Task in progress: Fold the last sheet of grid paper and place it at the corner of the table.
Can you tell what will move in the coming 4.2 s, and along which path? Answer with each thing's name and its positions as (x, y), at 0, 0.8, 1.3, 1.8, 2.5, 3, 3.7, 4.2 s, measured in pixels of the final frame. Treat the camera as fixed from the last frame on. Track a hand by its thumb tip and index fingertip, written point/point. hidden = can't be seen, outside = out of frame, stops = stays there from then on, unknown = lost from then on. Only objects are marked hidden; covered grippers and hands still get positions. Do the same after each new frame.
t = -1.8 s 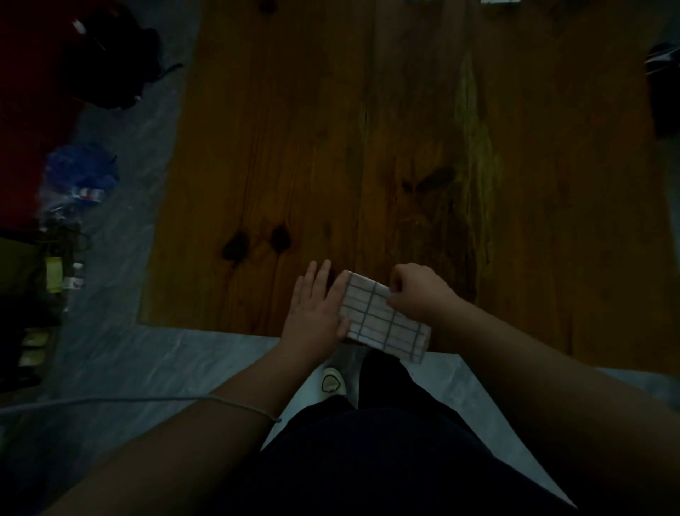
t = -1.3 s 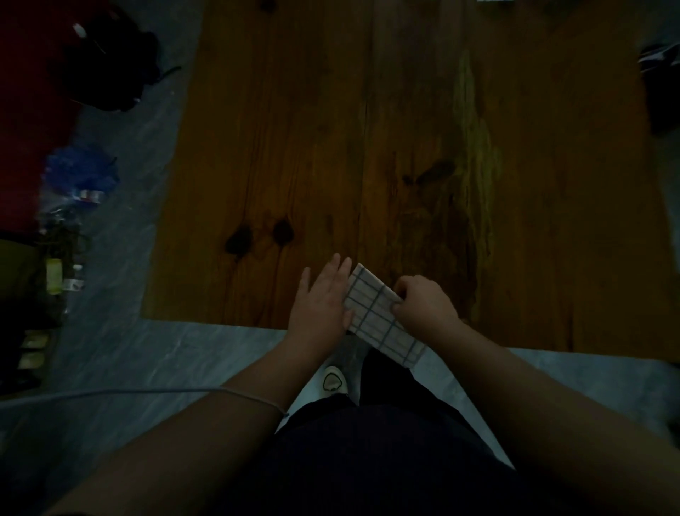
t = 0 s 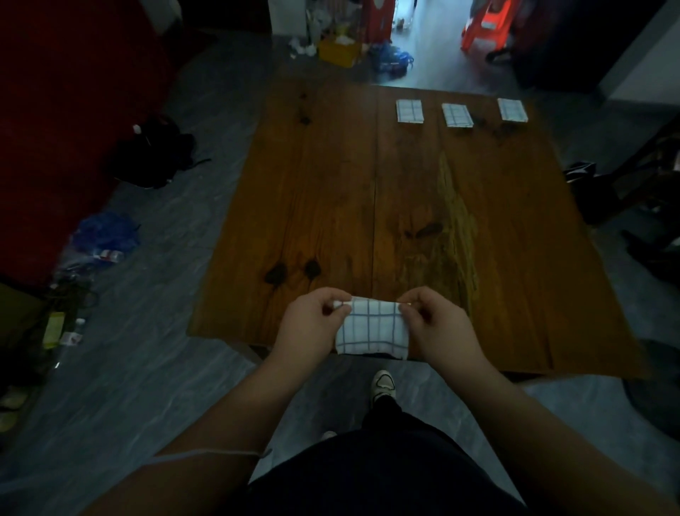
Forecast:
folded white grid paper: (372, 327) (387, 357) (446, 337) (555, 305) (590, 313) (562, 291) (408, 360) outside
left hand: (347, 303)/(351, 295) (388, 303)/(394, 309) (465, 258)/(465, 266) (558, 229)/(560, 237) (595, 233)/(595, 241) (517, 283)/(526, 297) (377, 366)/(391, 374) outside
right hand: (403, 306)/(398, 306) (413, 303)/(414, 320) (462, 267)/(471, 285) (591, 272)/(593, 283) (595, 244)/(608, 267) (578, 234)/(578, 256) (389, 301)/(393, 318) outside

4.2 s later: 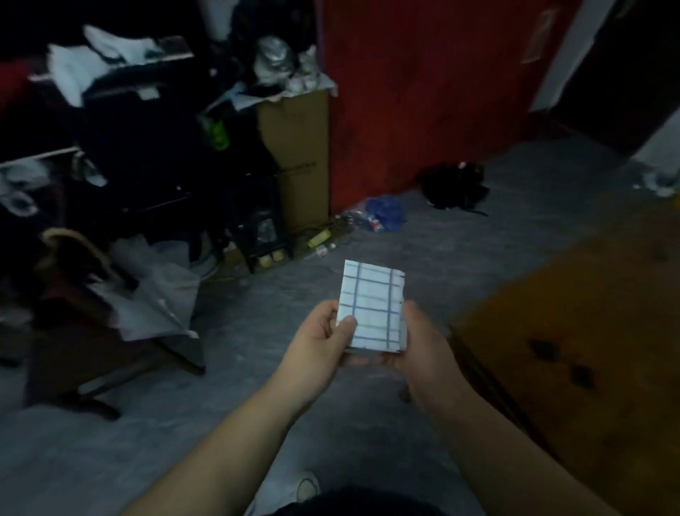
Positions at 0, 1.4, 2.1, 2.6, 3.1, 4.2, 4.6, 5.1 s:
folded white grid paper: (372, 306) (453, 100) (571, 79) (678, 76) outside outside outside outside
left hand: (351, 318)/(357, 313) (437, 99)/(437, 99) (555, 82)/(560, 75) (661, 76)/(668, 72) outside outside outside outside
right hand: (400, 301)/(375, 305) (463, 104)/(461, 107) (579, 84)/(575, 84) outside/(679, 81) outside outside outside outside

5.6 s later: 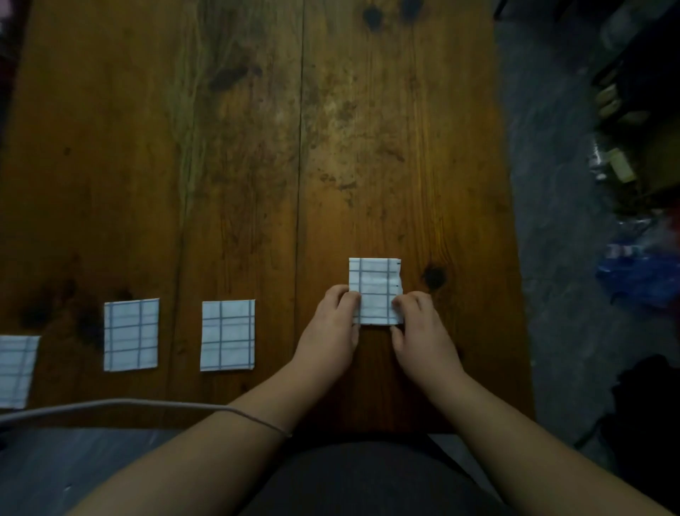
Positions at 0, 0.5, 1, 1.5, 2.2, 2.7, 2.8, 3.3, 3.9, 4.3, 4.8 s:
folded white grid paper: (228, 335) (228, 335) (227, 334) (263, 299) (275, 290) stops
folded white grid paper: (132, 334) (132, 334) (132, 334) (132, 334) (132, 334) (132, 334) (132, 334) (133, 329) (168, 289) (175, 289) (178, 284)
left hand: (359, 322)/(360, 289) (265, 339)/(267, 306) (196, 370)/(197, 326) (237, 325)/(246, 293) (254, 315)/(257, 285) (171, 335)/(172, 302) (138, 349)/(137, 322) (114, 367)/(116, 336) (149, 318)/(152, 288) (157, 314)/(161, 285) (156, 312)/(161, 282)
right hand: (392, 326)/(394, 299) (324, 333)/(326, 299) (229, 367)/(230, 335) (273, 327)/(274, 301) (284, 318)/(286, 294) (204, 339)/(206, 305) (168, 351)/(169, 317) (137, 359)/(137, 333) (170, 317)/(175, 293) (176, 320)/(182, 295) (183, 314)/(188, 291)

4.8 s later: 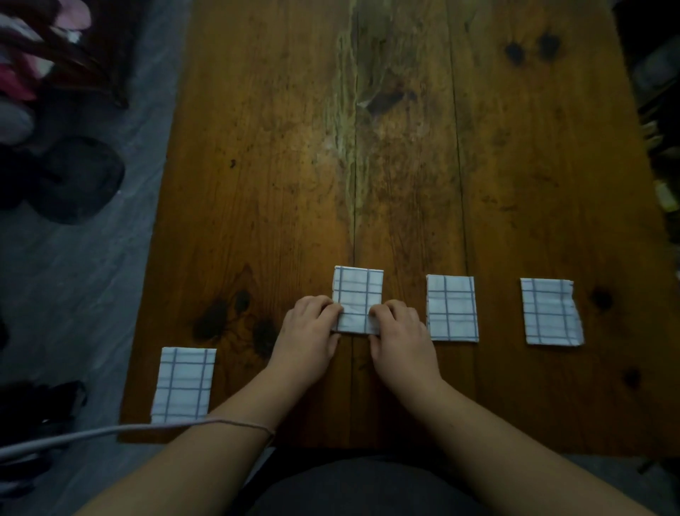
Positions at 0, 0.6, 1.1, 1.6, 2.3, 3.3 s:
folded white grid paper: (184, 385) (184, 385) (184, 385) (191, 372) (259, 302) (258, 299)
left hand: (340, 328)/(340, 298) (315, 332)/(315, 299) (157, 391)/(159, 363) (168, 410)/(175, 374) (238, 331)/(246, 300) (233, 333)/(240, 297)
right hand: (369, 331)/(370, 307) (351, 341)/(350, 310) (198, 406)/(206, 372) (198, 410)/(200, 382) (271, 331)/(271, 307) (266, 336)/(270, 305)

